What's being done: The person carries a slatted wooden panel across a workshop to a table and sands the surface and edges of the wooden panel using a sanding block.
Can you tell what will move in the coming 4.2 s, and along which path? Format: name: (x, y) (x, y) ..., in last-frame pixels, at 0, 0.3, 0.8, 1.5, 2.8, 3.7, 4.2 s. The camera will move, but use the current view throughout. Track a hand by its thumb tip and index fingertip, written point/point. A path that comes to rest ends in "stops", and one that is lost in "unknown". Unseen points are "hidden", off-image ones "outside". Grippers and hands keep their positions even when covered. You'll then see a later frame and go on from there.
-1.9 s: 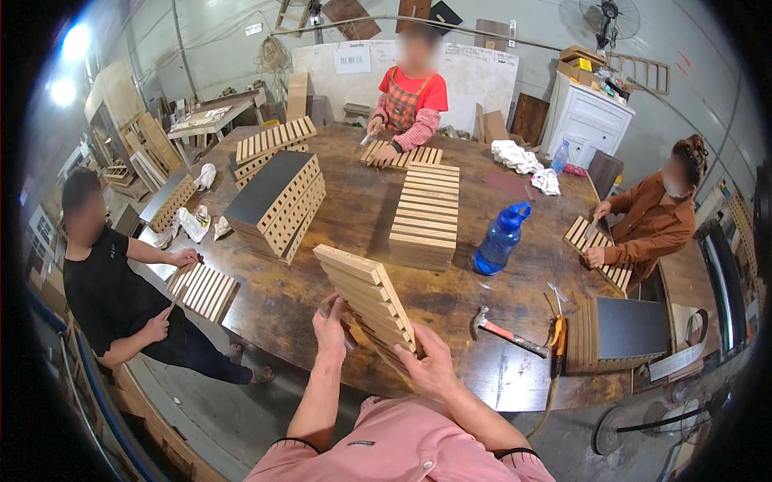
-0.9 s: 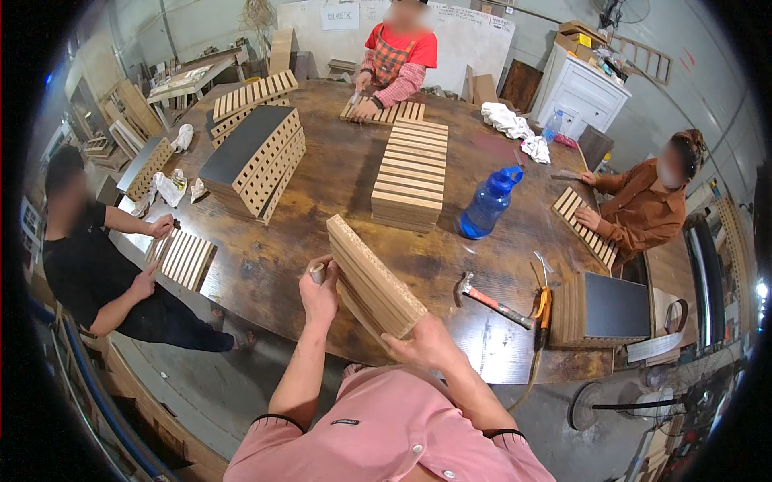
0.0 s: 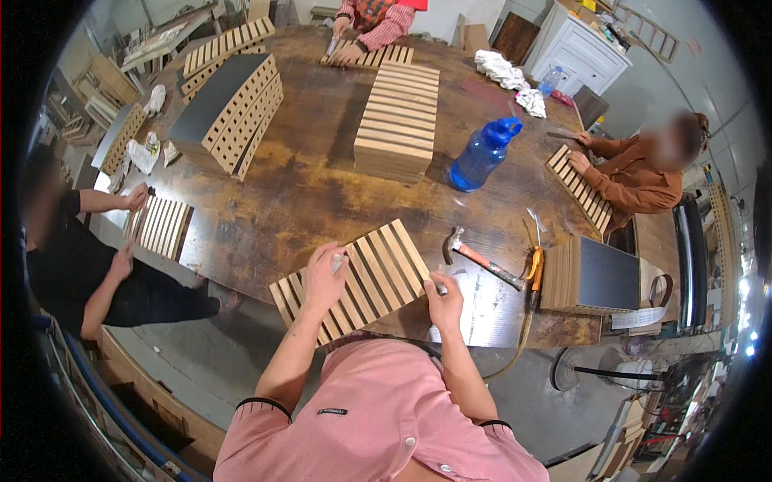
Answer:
slatted wooden panel: (353, 282) (353, 289) (372, 281) stops
sanding block: (337, 264) (278, 295) (302, 266) (329, 282) (489, 324) (483, 322) (484, 318)
claw hammer with orange handle: (482, 260) (482, 260) (482, 260) (482, 260) (492, 261) (499, 187) (493, 184)
left hand: (344, 261)/(340, 251) (286, 294)/(280, 282) (303, 266)/(296, 251) (346, 275)/(353, 267) (462, 253)/(472, 245) (494, 231)/(493, 225) (472, 224)/(478, 216)
right hand: (428, 283)/(434, 272) (419, 274)/(425, 264) (442, 290)/(449, 282) (355, 301)/(355, 285) (494, 322)/(493, 317) (487, 321)/(489, 318) (488, 318)/(488, 316)

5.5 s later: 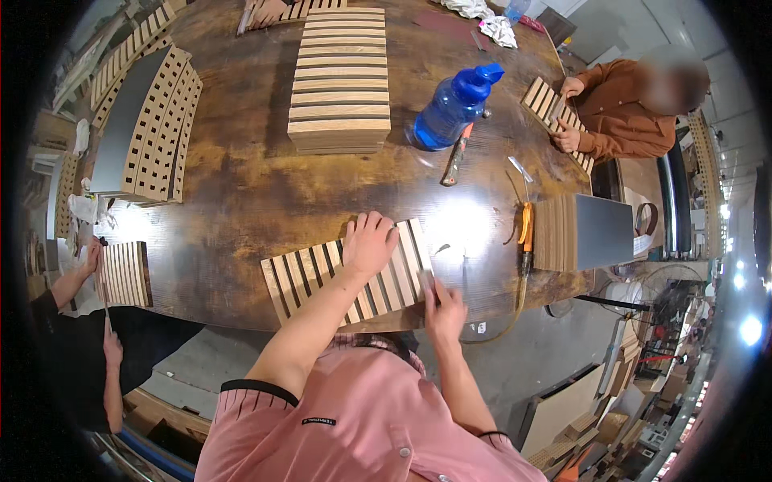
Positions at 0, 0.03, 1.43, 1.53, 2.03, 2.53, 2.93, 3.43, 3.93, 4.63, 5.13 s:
sanding block: (428, 287) (430, 291) (420, 249) (409, 218) (435, 306) (447, 283) (434, 297) (440, 298) (436, 291) stops
left hand: (397, 229)/(390, 224) (397, 229)/(391, 224) (396, 226)/(389, 219) (394, 223)/(389, 218) (396, 225)/(389, 220) (457, 268)/(453, 258) (443, 283)/(445, 276) (449, 284)/(447, 278) (445, 278)/(440, 271) stops
right hand: (426, 275)/(431, 261) (428, 289)/(434, 274) (419, 252)/(422, 240) (411, 219)/(416, 208) (434, 308)/(440, 296) (449, 281)/(446, 269) (443, 292)/(432, 274) (445, 293)/(440, 277) (440, 285)/(434, 272) stops

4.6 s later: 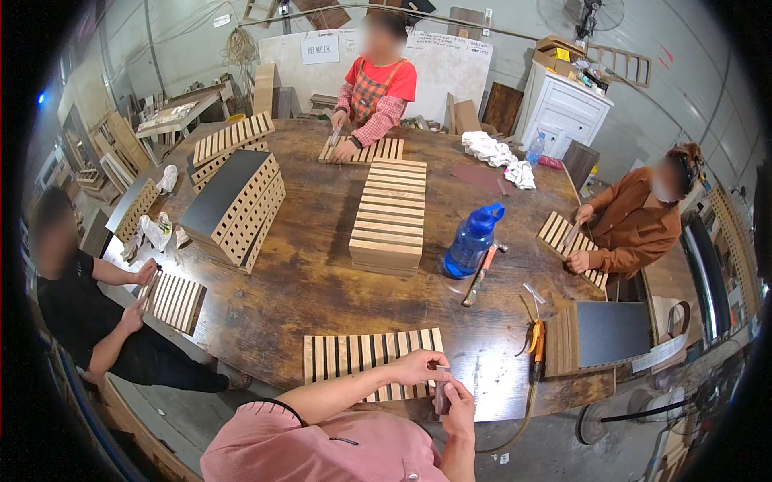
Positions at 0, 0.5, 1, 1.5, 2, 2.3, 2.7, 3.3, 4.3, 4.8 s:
sanding block: (442, 390) (440, 391) (443, 388) (445, 386) (447, 383) (446, 363) (442, 332) (443, 363) (442, 355) (433, 393)
left hand: (450, 376)/(446, 372) (448, 378)/(445, 372) (424, 342)/(418, 327) (421, 336)/(417, 331) (407, 342)/(404, 335) (410, 342)/(408, 331) (409, 344)/(408, 331) (407, 344)/(406, 332) (406, 342)/(407, 331) (430, 380)/(434, 364)
right hand: (448, 384)/(444, 377) (444, 386)/(440, 376) (466, 362)/(464, 356) (451, 360)/(459, 349) (448, 389)/(452, 380) (447, 367)/(453, 360) (442, 338)/(446, 329) (442, 371)/(447, 363) (440, 363)/(444, 355) (438, 391)/(432, 383)

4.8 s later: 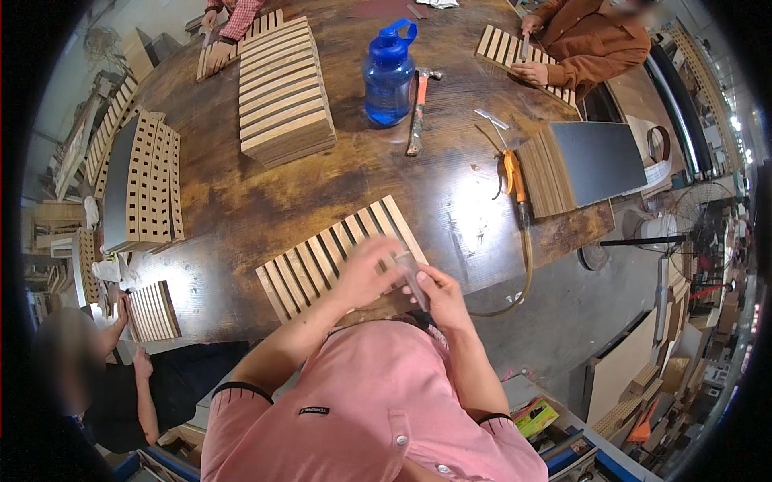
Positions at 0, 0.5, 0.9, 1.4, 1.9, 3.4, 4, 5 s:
slatted wooden panel: (343, 263) (341, 266) (352, 252) (356, 255) (355, 251) (361, 249) (357, 248) (355, 253)
sanding block: (413, 278) (419, 257) (425, 238) (439, 275) (413, 211) (413, 264) (417, 262) (425, 271)
left hand: (402, 266)/(399, 244) (377, 237)/(366, 215) (387, 222)/(376, 200) stops
right hand: (417, 275)/(408, 264) (421, 266)/(424, 253) (429, 246)/(431, 233) (442, 275)/(445, 262) (415, 221)/(417, 206) (416, 275)/(419, 260) (418, 271)/(422, 256) (424, 275)/(425, 259)

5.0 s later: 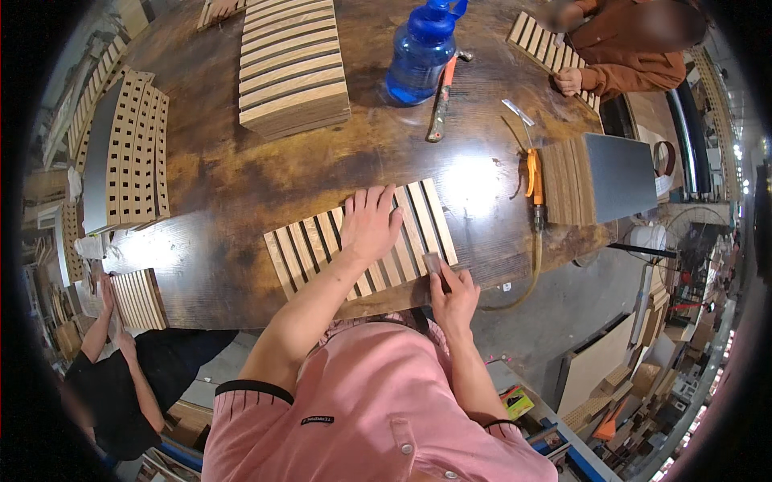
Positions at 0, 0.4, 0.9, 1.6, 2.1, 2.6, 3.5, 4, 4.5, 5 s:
slatted wooden panel: (363, 245) (362, 243) (364, 243) (366, 240) (364, 241) (363, 240) (362, 246) (352, 252) (350, 255) (356, 242)
sanding block: (434, 266) (417, 219) (426, 247) (426, 267) (418, 252) (411, 253) (400, 189) (391, 186) (389, 189) (414, 290)
left hand: (397, 211)/(390, 186) (395, 208)/(389, 183) (387, 204)/(380, 180) (379, 209)/(372, 189) (376, 207)/(370, 188) (376, 206)/(372, 189) (385, 208)/(383, 189) (378, 213)/(377, 195) (374, 218)/(373, 200) (377, 208)/(377, 191)
right hand: (433, 270)/(435, 253) (419, 228)/(424, 211) (429, 258)/(433, 242) (423, 277)/(427, 259) (419, 264)/(420, 244) (413, 261)/(416, 243) (402, 199)/(408, 183) (394, 202)/(401, 184) (391, 204)/(398, 191) (412, 299)/(421, 285)

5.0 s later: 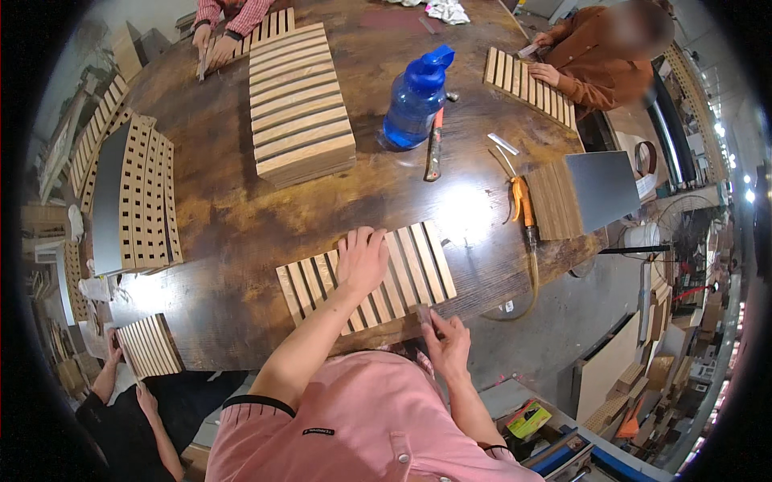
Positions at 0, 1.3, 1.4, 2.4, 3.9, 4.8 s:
sanding block: (426, 318) (409, 221) (413, 233) (412, 281) (426, 276) (443, 311)
right hand: (425, 326)/(431, 313) (413, 236)/(419, 223) (414, 240)/(419, 227) (411, 292)/(416, 276) (427, 286)/(434, 270) (441, 321)/(448, 308)

